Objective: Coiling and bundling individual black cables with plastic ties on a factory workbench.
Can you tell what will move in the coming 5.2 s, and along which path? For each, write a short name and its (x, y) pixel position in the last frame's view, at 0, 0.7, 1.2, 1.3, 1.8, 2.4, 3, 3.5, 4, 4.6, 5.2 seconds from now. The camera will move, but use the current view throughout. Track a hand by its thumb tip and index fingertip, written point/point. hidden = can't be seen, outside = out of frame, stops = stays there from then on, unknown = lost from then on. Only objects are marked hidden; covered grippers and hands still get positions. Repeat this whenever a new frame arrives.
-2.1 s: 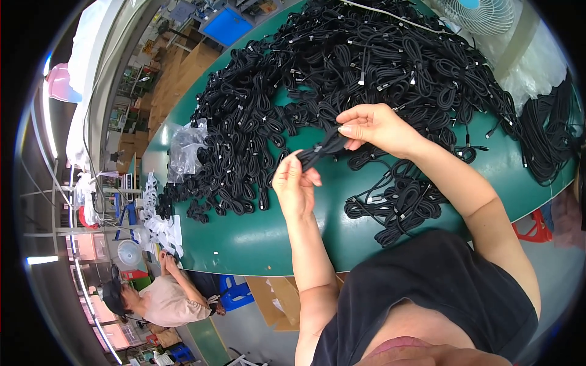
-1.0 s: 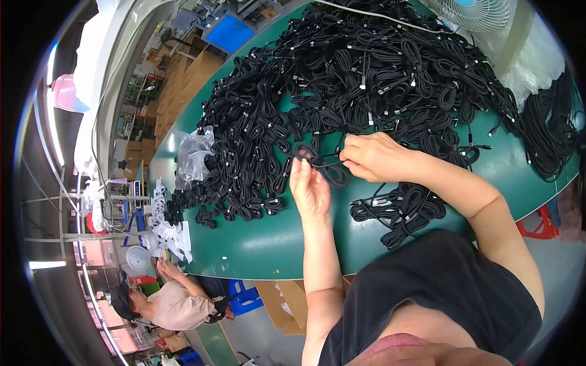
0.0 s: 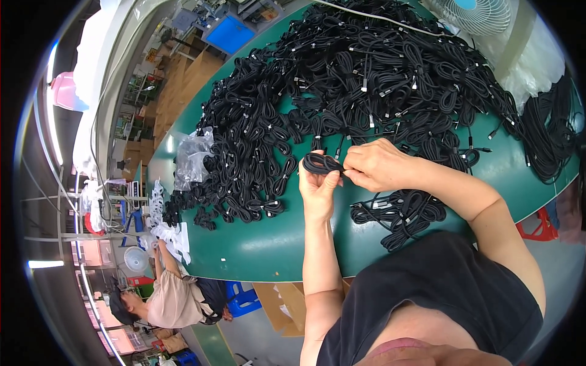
coiled black cable: (328, 166) (323, 165) (332, 162) (330, 164) (328, 161) (306, 166) (317, 161) (329, 160) (354, 167) (355, 152) (360, 154)
left hand: (338, 170)/(320, 153) (322, 169)/(309, 156) (312, 169)/(311, 149) (310, 169)/(309, 150) (320, 164)/(314, 147) (310, 174)/(310, 154) (320, 165)/(321, 148) (326, 164)/(337, 152) (341, 174)/(368, 163) (352, 175)/(344, 153) (360, 171)/(363, 166)
right hand: (352, 175)/(360, 170) (351, 173)/(349, 165) (349, 173)/(344, 154) (348, 174)/(342, 155) (346, 180)/(342, 165) (348, 176)/(341, 160) (355, 167)/(353, 158) (352, 153)/(344, 131) (348, 153)/(337, 137) (349, 129)/(345, 121) (354, 120)/(345, 123)

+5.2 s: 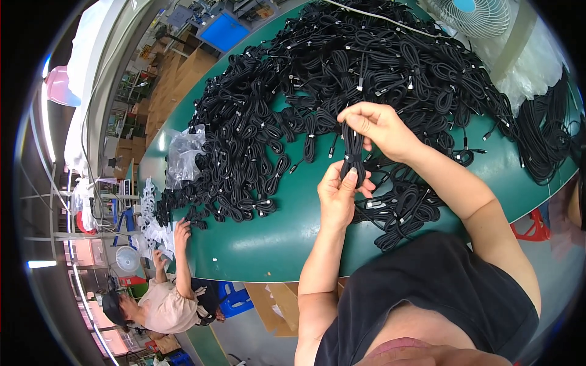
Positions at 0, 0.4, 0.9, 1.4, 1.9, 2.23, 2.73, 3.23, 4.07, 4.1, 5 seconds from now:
coiled black cable: (353, 154) (376, 164) (254, 159) hidden hidden hidden hidden hidden hidden hidden hidden
coiled black cable: hidden hidden hidden (322, 145) (320, 174) (320, 176) (325, 170) (343, 162) (336, 166) (333, 165) (333, 183)
left hand: (353, 171)/(356, 166) (380, 175)/(381, 170) (259, 169)/(267, 159) (308, 157)/(326, 150) (329, 187)/(321, 161) (327, 183)/(317, 164) (336, 180)/(327, 162) (352, 172)/(347, 154) (344, 170)/(341, 153) (342, 171)/(338, 154) (313, 171)/(342, 186)
right hand: (348, 119)/(339, 121) (354, 111)/(344, 114) (348, 134)/(350, 128) (348, 154)/(343, 149) (351, 183)/(356, 179) (353, 184)/(359, 180) (356, 181)/(362, 178) (362, 171)/(365, 169) (359, 172)/(355, 166) (358, 171)/(353, 165) (355, 174)/(331, 161)

